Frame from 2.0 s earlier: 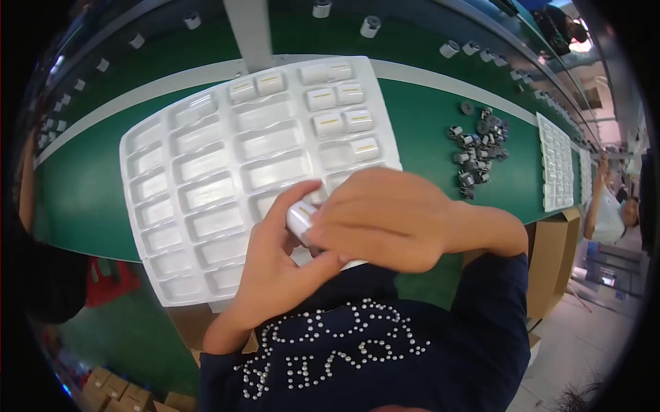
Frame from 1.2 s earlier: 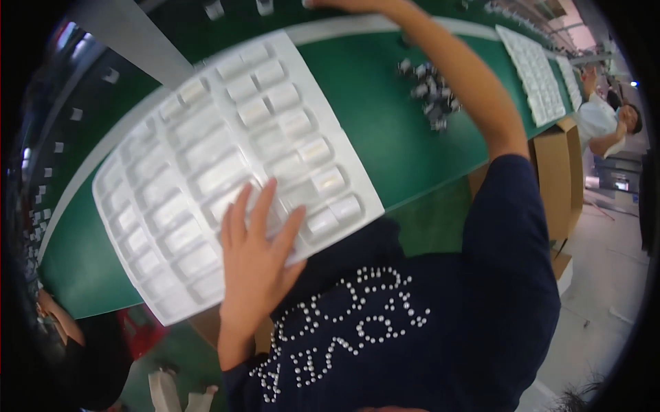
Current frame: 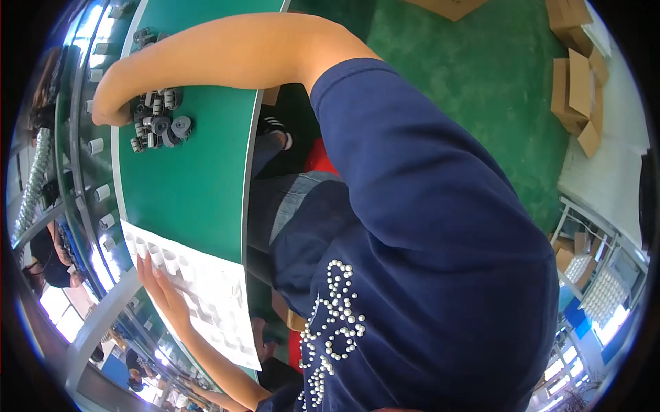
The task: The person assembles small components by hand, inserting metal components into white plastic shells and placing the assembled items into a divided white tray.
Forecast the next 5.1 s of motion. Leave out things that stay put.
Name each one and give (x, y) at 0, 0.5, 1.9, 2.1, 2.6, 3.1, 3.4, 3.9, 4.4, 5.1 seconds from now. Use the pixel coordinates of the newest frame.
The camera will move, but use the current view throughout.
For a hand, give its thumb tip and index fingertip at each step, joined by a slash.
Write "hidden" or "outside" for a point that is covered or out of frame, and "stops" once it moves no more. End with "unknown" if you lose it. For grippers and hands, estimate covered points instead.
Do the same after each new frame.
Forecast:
white plastic shell: (149, 293) (149, 293) (149, 293) hidden hidden hidden hidden hidden (172, 304) (169, 282)
left hand: (159, 271)/(148, 255) (151, 278)/(141, 272) (174, 362)/(161, 343) (172, 354)/(161, 335) (174, 328)/(160, 309) (214, 317)/(180, 315) (187, 268)/(162, 261) (174, 248)/(163, 237) (179, 345)/(169, 325) (165, 304)/(156, 291)
right hand: (131, 112)/(117, 115) (112, 129)/(109, 126) (159, 372)/(139, 373) (161, 366)/(145, 370) (170, 342)/(161, 346) (103, 222)/(90, 212) (123, 94)/(108, 89) unknown

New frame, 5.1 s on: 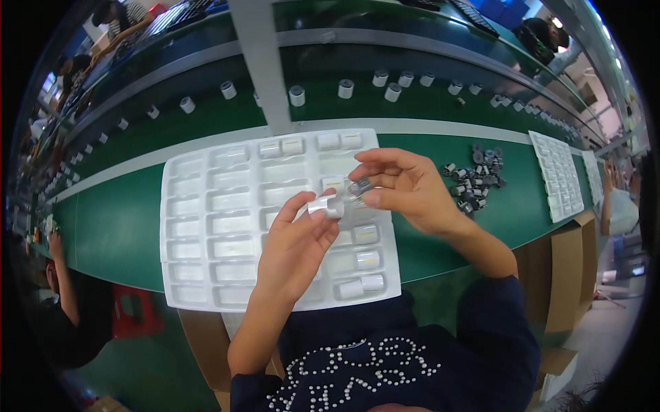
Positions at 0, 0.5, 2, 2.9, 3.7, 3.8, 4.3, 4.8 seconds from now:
white plastic shell: (327, 208) (391, 175) hidden hidden hidden hidden hidden hidden
white plastic shell: (269, 150) hidden hidden (361, 124) (357, 114) (368, 115) (376, 120) hidden
gray metal insert: (360, 187) (392, 182) hidden hidden hidden hidden hidden hidden
gray metal insert: hidden hidden hidden (439, 109) (416, 113) (406, 122) (397, 131) hidden
left hand: (313, 212)/(315, 191) (354, 197)/(347, 166) (296, 150)/(306, 126) (370, 110)/(379, 110) (360, 112)/(361, 104) (364, 114)/(365, 104) (383, 119)/(387, 112) (391, 134)/(390, 119)
right hand: (372, 195)/(358, 165) (396, 207)/(394, 171) (487, 133)/(492, 133) (443, 100)/(434, 95) (413, 122)/(413, 107) (404, 133)/(406, 116) (396, 144)/(400, 130) (399, 146)/(404, 138)

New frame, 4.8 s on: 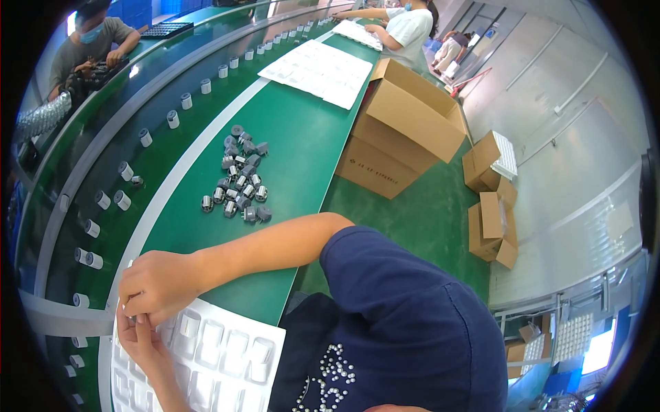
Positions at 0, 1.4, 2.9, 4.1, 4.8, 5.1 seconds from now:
white plastic shell: hidden (159, 339) (130, 322) (135, 323) (141, 331) hidden
gray metal insert: hidden hidden (113, 296) (119, 331) (132, 348) (130, 334)
left hand: (134, 311)/(125, 291) (162, 353)/(157, 341) (108, 344)/(104, 326) (115, 342)/(112, 323) (137, 347)/(125, 326) (139, 333)/(129, 314)
right hand: (146, 317)/(139, 310) (113, 217)/(112, 205) (104, 285)/(103, 296) (130, 339)/(108, 329) (142, 350)/(119, 343) (147, 329)/(126, 329)

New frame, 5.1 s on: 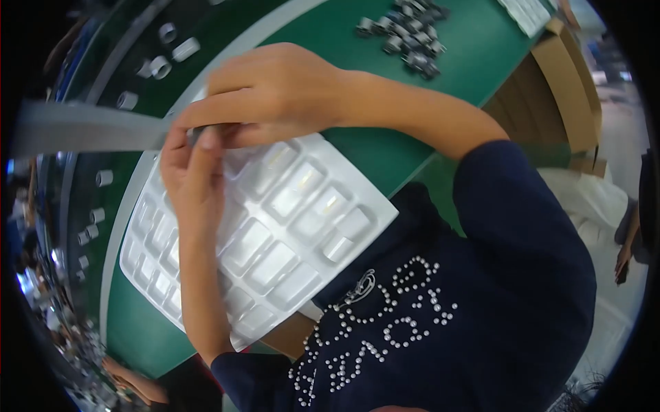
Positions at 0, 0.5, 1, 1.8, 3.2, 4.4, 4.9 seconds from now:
gray metal insert: (196, 134) (296, 125) hidden hidden hidden hidden hidden
gray metal insert: hidden hidden hidden hidden hidden (304, 135) (296, 124)
left hand: (213, 135)/(208, 105) (277, 120)/(271, 102) (326, 137)/(311, 114) (329, 172)/(289, 137) (266, 178)/(262, 160) (254, 191)/(254, 165) (255, 186)/(260, 167)
right hand: (230, 131)/(194, 121) (328, 137)/(312, 113) (402, 172)/(386, 153) (337, 153)/(322, 130) outside (308, 128)/(283, 132) (310, 127)/(286, 109)

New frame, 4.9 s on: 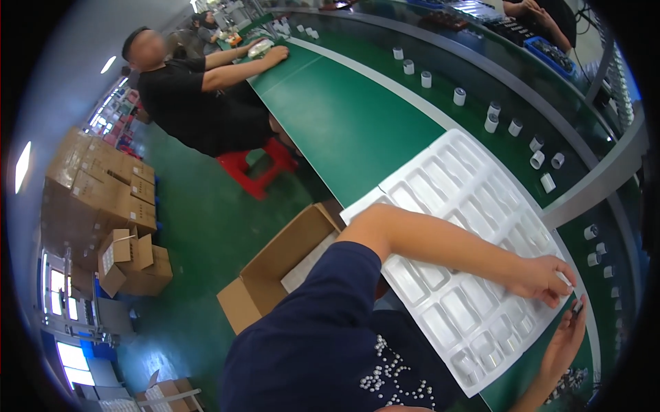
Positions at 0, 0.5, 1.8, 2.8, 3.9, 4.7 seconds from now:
white plastic shell: (564, 282) (565, 293) (561, 281) (597, 287) hidden hidden
white plastic shell: hidden hidden hidden hidden (552, 313) (572, 283)
gray metal insert: (577, 306) (556, 314) hidden hidden hidden hidden
left hand: (571, 284)/(572, 286) (574, 297)/(555, 308) (572, 294)/(564, 290) (527, 344)/(539, 329) (549, 321)/(552, 315) (564, 286)/(574, 275)
right hand: (582, 316)/(583, 298) (552, 327)/(569, 310) (563, 305)/(573, 289) (596, 289)/(605, 280) (572, 356)/(585, 340) (574, 369)/(581, 359)

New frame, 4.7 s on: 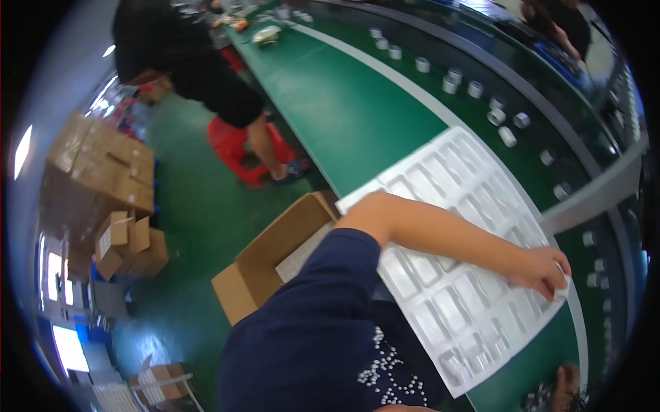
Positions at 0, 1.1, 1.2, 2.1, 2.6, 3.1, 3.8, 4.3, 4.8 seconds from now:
white plastic shell: (562, 287) (560, 267) (560, 265) (555, 276) (553, 272) (600, 260) (590, 251) stops
white plastic shell: hidden (551, 226) (551, 226) (551, 226) (551, 226) (555, 255) (557, 299) (560, 272) (565, 262)
gray metal insert: hidden (567, 279) (569, 282) (562, 284) (551, 281) (604, 259) (594, 249) stops
gray metal insert: hidden hidden (606, 335) (606, 335) (606, 335) (606, 335) (604, 324) (607, 288) (578, 283)
left hand: (555, 289)/(565, 279) (566, 257)/(567, 261) (567, 255)/(567, 263) (567, 268)/(563, 279) (553, 288)/(563, 277) (561, 241)/(573, 237) (553, 304)/(562, 301) (566, 269)/(568, 267) (566, 255)/(569, 258)
right hand: (561, 372)/(568, 362) (578, 283)/(572, 270) (578, 285)/(572, 272) (557, 294)/(579, 278) (552, 294)/(567, 282) (600, 262)/(612, 252) (602, 326)/(606, 323) (607, 287)/(604, 280) (583, 282)/(576, 267)

